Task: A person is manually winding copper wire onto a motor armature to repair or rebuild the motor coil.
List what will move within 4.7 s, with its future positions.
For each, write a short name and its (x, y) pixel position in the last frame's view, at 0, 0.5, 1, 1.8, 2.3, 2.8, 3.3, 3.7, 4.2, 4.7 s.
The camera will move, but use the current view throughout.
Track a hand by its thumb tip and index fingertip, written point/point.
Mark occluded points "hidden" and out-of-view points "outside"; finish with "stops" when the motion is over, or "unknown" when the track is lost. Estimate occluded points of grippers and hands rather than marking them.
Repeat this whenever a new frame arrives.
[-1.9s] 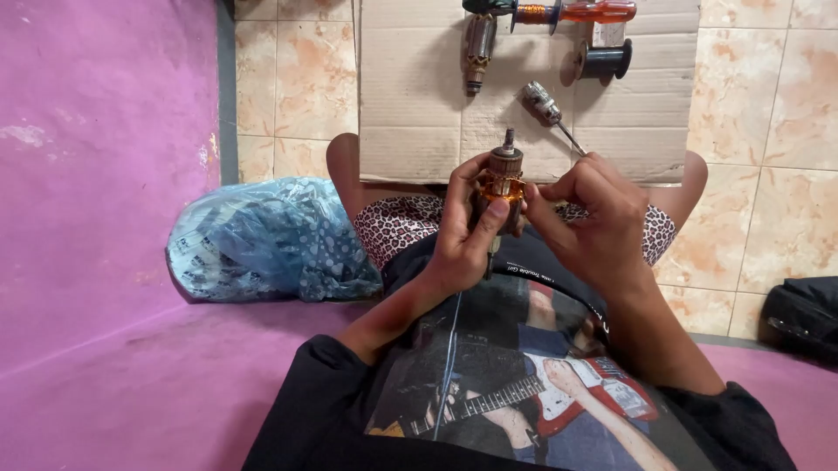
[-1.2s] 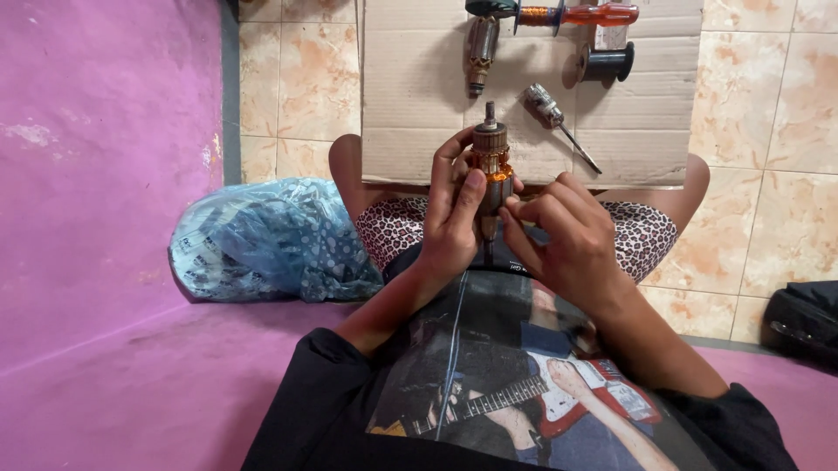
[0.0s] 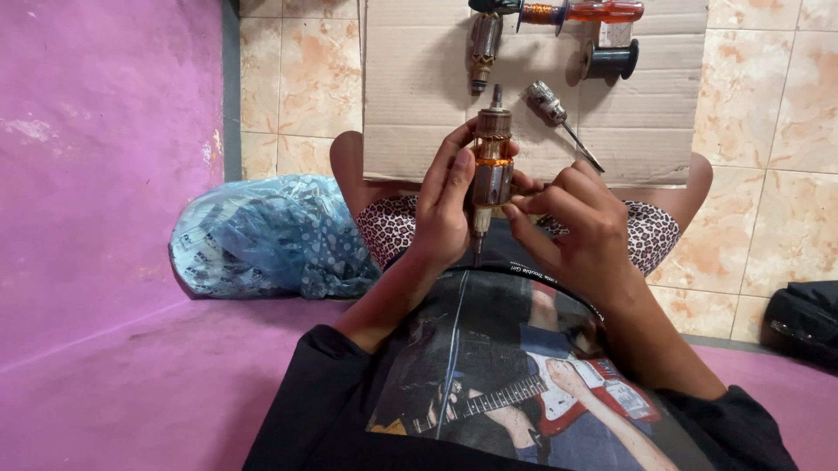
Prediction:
copper-wound motor armature: (491, 173) (496, 181) (506, 188) (511, 189) (509, 192) (512, 196) (511, 204) (515, 207) stops
thin copper wire strand: (507, 203) (512, 209) (517, 205) (528, 188) (526, 192) (532, 192) (534, 194) (547, 187) (555, 180) (553, 178)
left hand: (463, 153)/(483, 117) (469, 162)/(496, 123) (480, 166)/(509, 133) (495, 228)/(522, 160) (498, 230)/(526, 159) (501, 235)/(528, 160) (505, 244)/(527, 159) (504, 245)/(533, 163) (508, 247)/(534, 162) (535, 237)/(527, 157)
right hand: (508, 201)/(522, 203) (516, 206)/(530, 208) (518, 200)/(533, 199) (527, 190)/(542, 188) (526, 193)/(544, 188) (533, 192)/(545, 188) (538, 191)/(551, 190) (546, 192)/(564, 190) (555, 187)/(578, 187) (548, 183)/(577, 195)

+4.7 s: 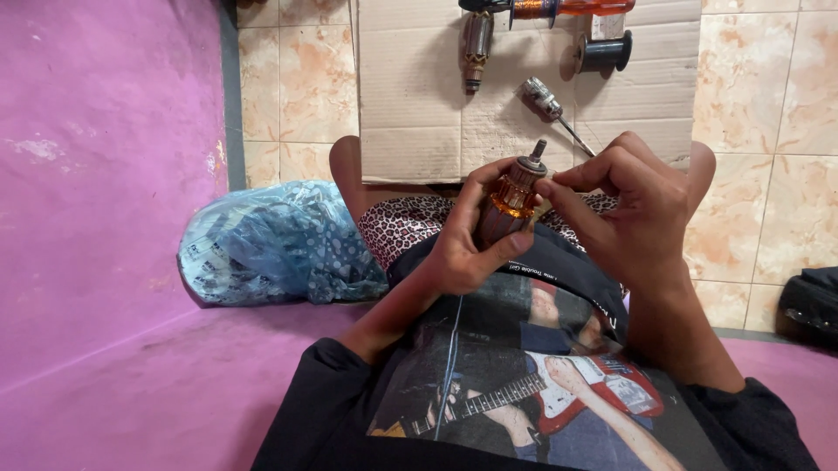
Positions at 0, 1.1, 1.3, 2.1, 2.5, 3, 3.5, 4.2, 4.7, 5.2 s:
copper-wound motor armature: (508, 209) (506, 220) (505, 220) (494, 217) (494, 221) (490, 218) (490, 214) (485, 196) (483, 180) (480, 174)
thin copper wire strand: (542, 179) (529, 190) (528, 192) (515, 207) (521, 198) (511, 216) (502, 225) (499, 224) (497, 221) (500, 212)
left hand: (526, 239)/(516, 159) (516, 251)/(522, 185) (516, 252)/(519, 186) (499, 238)/(509, 180) (499, 247)/(512, 187) (500, 241)/(507, 182) (490, 235)/(502, 178) (490, 211)/(490, 151) (482, 189)/(483, 134) (465, 165)/(476, 135)
right hand: (537, 185)/(566, 196) (529, 199)/(552, 193) (526, 200)/(551, 197) (509, 204)/(527, 210) (520, 195)/(541, 204) (507, 212)/(525, 220) (501, 227)/(517, 227) (492, 229)/(508, 230) (492, 227)/(508, 230) (496, 219)/(512, 217)

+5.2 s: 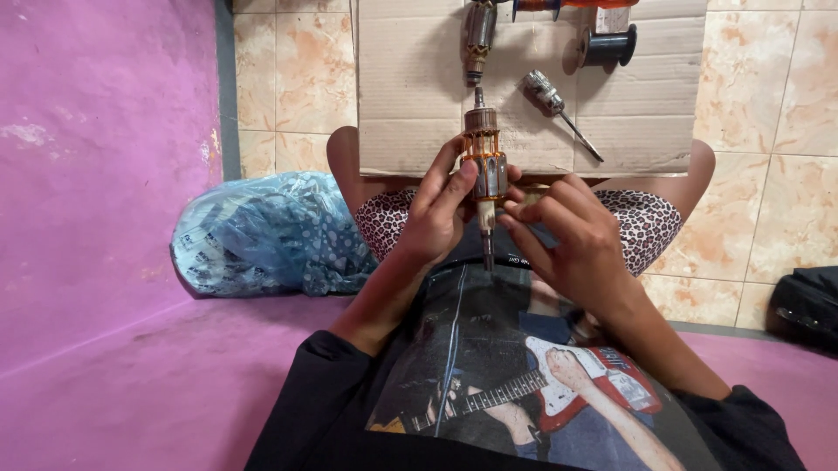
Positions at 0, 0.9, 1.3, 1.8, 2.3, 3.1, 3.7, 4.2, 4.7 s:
copper-wound motor armature: (484, 170) (489, 181) (493, 185) (497, 193) (501, 202) (505, 211) (509, 215) (510, 217) (508, 208)
thin copper wire strand: (504, 209) (505, 214) (505, 215) (509, 210) (522, 196) (545, 183) (551, 178) (554, 181) (547, 186)
left hand: (470, 161)/(481, 130) (488, 215)/(492, 136) (489, 218)/(499, 148) (492, 224)/(505, 154) (496, 237)/(519, 160) (490, 249)/(513, 177) (498, 251)/(519, 174) (490, 261)/(522, 174) (513, 217)/(523, 164)
right hand: (500, 216)/(516, 214) (503, 212)/(523, 215) (505, 212)/(523, 216) (515, 207)/(526, 203) (528, 191)/(541, 192) (544, 182)/(557, 180) (552, 176)/(569, 176) (553, 190)/(579, 193) (548, 187)/(570, 197)

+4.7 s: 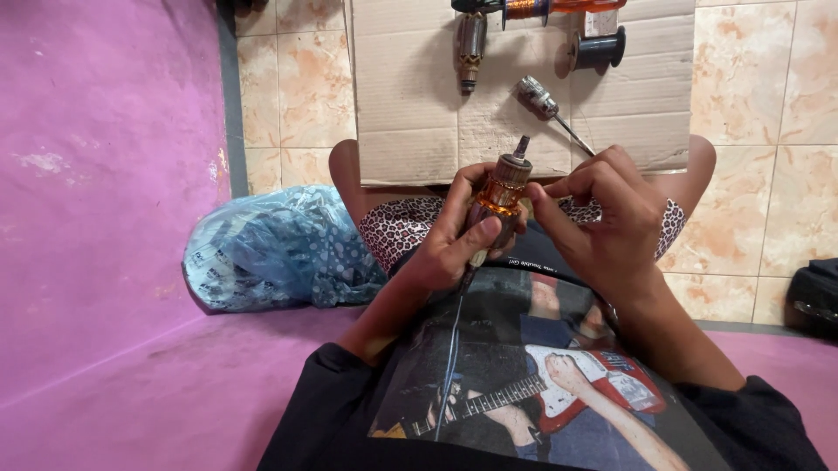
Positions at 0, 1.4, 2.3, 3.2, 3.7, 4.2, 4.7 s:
copper-wound motor armature: (495, 212) (469, 174) (491, 178) (491, 185) (495, 192) (495, 197) (501, 201)
thin copper wire strand: (532, 188) (485, 221) (502, 208) (492, 219) (498, 214) (503, 206) (519, 190)
left hand: (499, 220)/(509, 168) (443, 169)/(482, 144) (476, 194)/(476, 126) (479, 221)/(492, 139) (485, 226)/(506, 150) (489, 229)/(508, 150) (492, 237)/(515, 164)
right hand: (533, 190)/(554, 198) (482, 224)/(492, 217) (504, 205)/(519, 209) (492, 219)/(500, 212) (502, 207)/(505, 206) (504, 203)/(510, 199) (525, 189)/(540, 187)

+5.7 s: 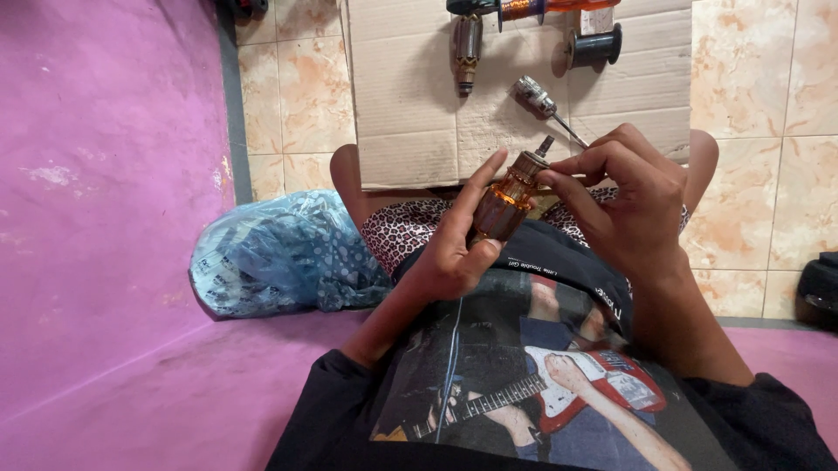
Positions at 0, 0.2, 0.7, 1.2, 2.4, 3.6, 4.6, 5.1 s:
copper-wound motor armature: (505, 205) (503, 207) (504, 209) (504, 211) (487, 217) (473, 207) (472, 186) (484, 214)
thin copper wire strand: (543, 170) (544, 170) (544, 172) (543, 174) hidden (516, 160) (534, 175) (528, 178)
left hand: (502, 242)/(503, 147) (499, 241)/(507, 155) (487, 253)/(509, 165) (495, 254)/(506, 163) (485, 209)/(482, 176) (460, 198)/(462, 171) (449, 173)/(453, 138) (488, 208)/(484, 194)
right hand: (543, 170)/(555, 162) (542, 169)/(558, 162) (536, 171)/(566, 189) (535, 173)/(567, 187) (497, 211)/(516, 213) (489, 238)/(495, 229) (501, 225)/(493, 226) (488, 246)/(509, 255)

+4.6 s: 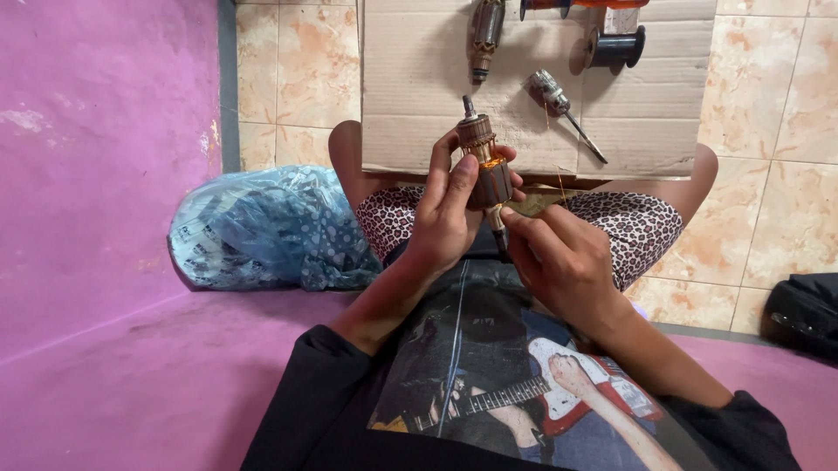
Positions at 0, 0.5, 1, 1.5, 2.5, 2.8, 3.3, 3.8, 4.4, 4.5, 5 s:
copper-wound motor armature: (486, 175) (491, 206) (485, 190) (484, 187) (481, 194) (486, 198) (489, 200) (487, 197) (494, 205) stops
thin copper wire strand: (557, 170) (545, 173) (552, 166) (556, 171) (554, 165) (566, 173) (568, 169) (566, 169) (554, 124) (556, 124) (510, 222)
left hand: (464, 160)/(471, 123) (496, 200)/(491, 185) (483, 176)/(488, 170) (499, 222)/(490, 146) (491, 229)/(486, 137) (495, 236)/(495, 140) (494, 233)/(502, 142) (491, 230)/(500, 145) (497, 244)/(509, 154) (496, 243)/(506, 153) (488, 241)/(509, 151)
right hand: (516, 218)/(508, 219) (496, 238)/(518, 250) (500, 229)/(524, 245) (504, 236)/(513, 246) (499, 237)/(515, 238) (515, 233)/(521, 230) (518, 225)/(521, 220) (517, 221)/(514, 213) (520, 215)/(523, 210) (524, 218)/(527, 212) (513, 221)/(522, 213)

